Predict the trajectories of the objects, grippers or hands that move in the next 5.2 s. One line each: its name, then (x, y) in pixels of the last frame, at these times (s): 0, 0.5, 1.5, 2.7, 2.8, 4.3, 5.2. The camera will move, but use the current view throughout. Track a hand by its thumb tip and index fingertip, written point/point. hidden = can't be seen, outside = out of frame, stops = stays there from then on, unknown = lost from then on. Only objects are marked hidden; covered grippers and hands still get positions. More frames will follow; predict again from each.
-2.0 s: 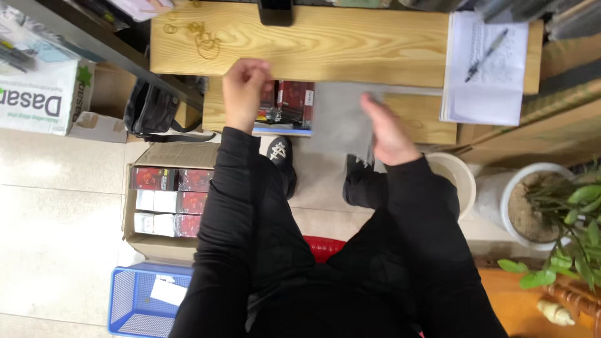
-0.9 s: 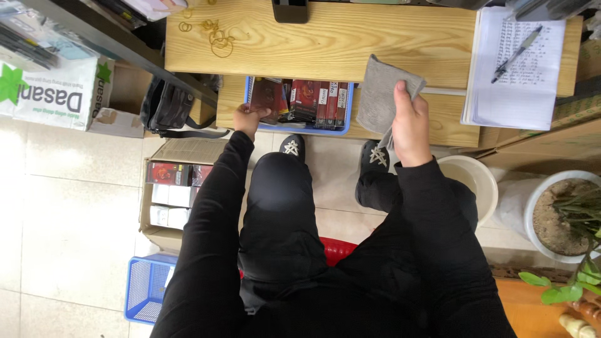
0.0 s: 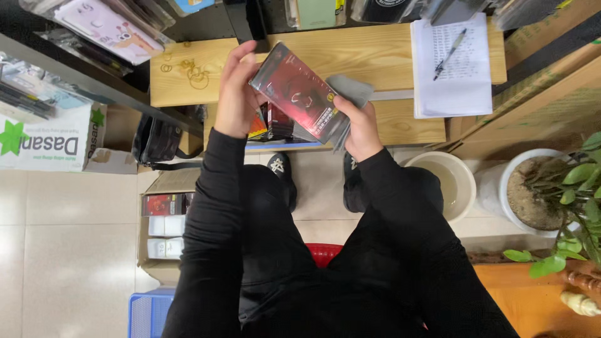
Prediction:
grey cleaning cloth: (349, 96) (324, 129) (351, 90) (358, 95) (352, 96) (291, 131) (284, 138)
red and black screen protector box: (298, 92) (275, 101) (324, 138) (313, 130) (299, 118) (275, 108) (267, 98)
left hand: (254, 61)/(257, 50) (244, 99)/(278, 80) (317, 122)/(338, 126) (293, 107)/(314, 117) (270, 98)/(303, 100) (269, 101)/(275, 101) (239, 95)/(272, 86)
right hand: (336, 102)/(336, 91) (347, 111)/(331, 110) (364, 84)/(357, 73) (374, 87)/(361, 78) (374, 92)/(362, 86) (303, 156)/(289, 125) (275, 185)/(256, 150)

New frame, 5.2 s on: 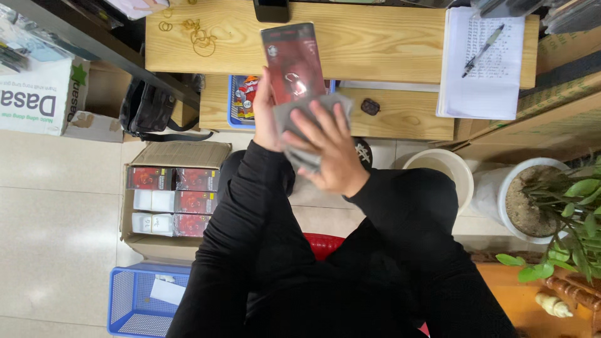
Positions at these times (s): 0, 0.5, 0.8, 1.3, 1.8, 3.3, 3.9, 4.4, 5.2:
grey cleaning cloth: (313, 127) (359, 91) (382, 87) (304, 125) (379, 92) (328, 114) (333, 110) (337, 113) (351, 115)
red and black screen protector box: (295, 77) (332, 143) (342, 124) (302, 84) (332, 110) (279, 90) (275, 91) (271, 79) (292, 82)
left hand: (263, 69)/(301, 63) (333, 106)/(360, 110) (342, 114)/(353, 94) (300, 89)/(290, 61) (329, 99)/(319, 73) (269, 81)/(270, 83) (265, 90)/(248, 80) (269, 85)/(231, 74) (322, 95)/(298, 72)
right hand: (298, 178)/(280, 137) (341, 123)/(343, 86) (406, 80)/(377, 75) (302, 157)/(302, 126) (404, 105)/(385, 89) (322, 154)/(316, 111) (324, 152)/(331, 111) (368, 114)/(360, 103) (377, 106)/(359, 93)

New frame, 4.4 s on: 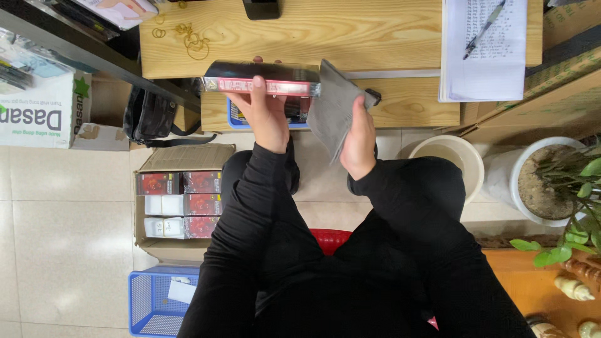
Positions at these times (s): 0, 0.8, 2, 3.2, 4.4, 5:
grey cleaning cloth: (332, 108) (345, 109) (308, 126) (292, 145) (302, 134) (354, 97)
red and black screen protector box: (262, 79) (282, 80) (284, 85) (281, 88) (294, 89) (325, 145)
left hand: (259, 85)/(223, 77) (314, 91)/(288, 69) (268, 80)/(282, 67) (244, 71)/(264, 44) (258, 71)/(301, 60) (339, 118)/(340, 89)
right hand: (364, 107)/(356, 96) (371, 98)/(352, 85) (297, 151)/(297, 135) (277, 193)/(269, 153) (280, 173)/(273, 138) (367, 108)/(349, 68)

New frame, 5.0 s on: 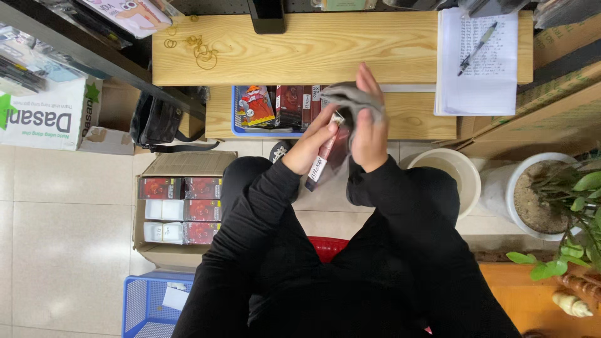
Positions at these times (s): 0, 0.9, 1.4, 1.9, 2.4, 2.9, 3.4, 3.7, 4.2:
grey cleaning cloth: (353, 105) (356, 114) (351, 103) (349, 110) (334, 133) (364, 111) (341, 131) (350, 125) (304, 137)
red and black screen protector box: (325, 150) (337, 129) (325, 114) (323, 113) (298, 90) (334, 108) (329, 89) (290, 102) (297, 98)
left hand: (339, 125)/(341, 98) (339, 148)/(340, 102) (350, 139)/(331, 88) (350, 136)/(327, 87) (318, 110)/(289, 70) (348, 141)/(336, 85) (324, 127)/(323, 81) (262, 76)/(297, 64) (267, 84)/(309, 82)
right hand: (366, 115)/(349, 78) (372, 136)/(343, 103) (359, 116)/(342, 88) (361, 113)/(341, 88) (350, 132)/(319, 110) (382, 114)/(353, 83) (357, 155)/(324, 124) (389, 118)/(358, 113) (284, 174)/(274, 141)

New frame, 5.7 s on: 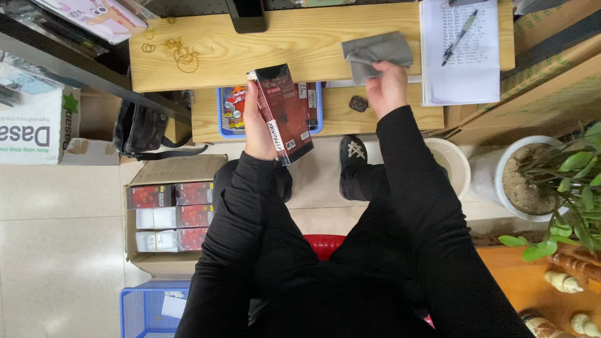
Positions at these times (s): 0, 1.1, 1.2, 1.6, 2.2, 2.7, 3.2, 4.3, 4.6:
red and black screen protector box: (283, 114) (282, 113) (287, 115) (282, 113) (322, 106) (325, 104) (317, 105) (312, 90) (319, 81)
left hand: (252, 87)/(279, 78) (257, 86)/(287, 78) (263, 88)/(294, 81) (283, 110)/(295, 73) (339, 136)/(324, 85) (333, 131)/(317, 86) (334, 129)/(315, 83) (334, 120)/(290, 62) (296, 96)/(285, 84)
right hand: (372, 69)/(379, 61) (372, 56)/(378, 39) (356, 70)/(363, 57) (333, 88)/(328, 66) (338, 109)/(339, 91) (342, 103)/(342, 82) (346, 109)/(343, 89) (333, 107)/(338, 105) (365, 89)/(375, 81)

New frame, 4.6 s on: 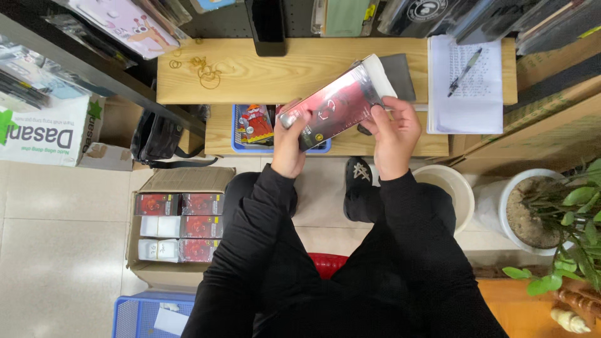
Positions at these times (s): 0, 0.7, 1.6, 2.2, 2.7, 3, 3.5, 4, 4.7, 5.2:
red and black screen protector box: (334, 104) (364, 96) (299, 75) (301, 64) stops
stack of white sleeves: hidden hidden (397, 78) (380, 94) (327, 110) (307, 104) (313, 101) (345, 81) (353, 67) (350, 66)
left hand: (310, 115)/(300, 104) (356, 98)/(354, 60) (287, 100)/(283, 103) (292, 99)/(273, 101) (337, 135)/(312, 92) (322, 121)/(296, 88) (330, 120)/(297, 83) (351, 103)/(326, 65) (337, 78)/(337, 54) (337, 79)/(337, 64)
right hand: (375, 113)/(385, 106) (379, 100)/(357, 92) (422, 82)/(429, 83) (401, 87)/(412, 83) (367, 83)/(367, 75) (372, 80)/(386, 62) (384, 77)/(399, 58) (353, 96)/(356, 76) (357, 82)/(359, 72) (355, 87)/(357, 79)

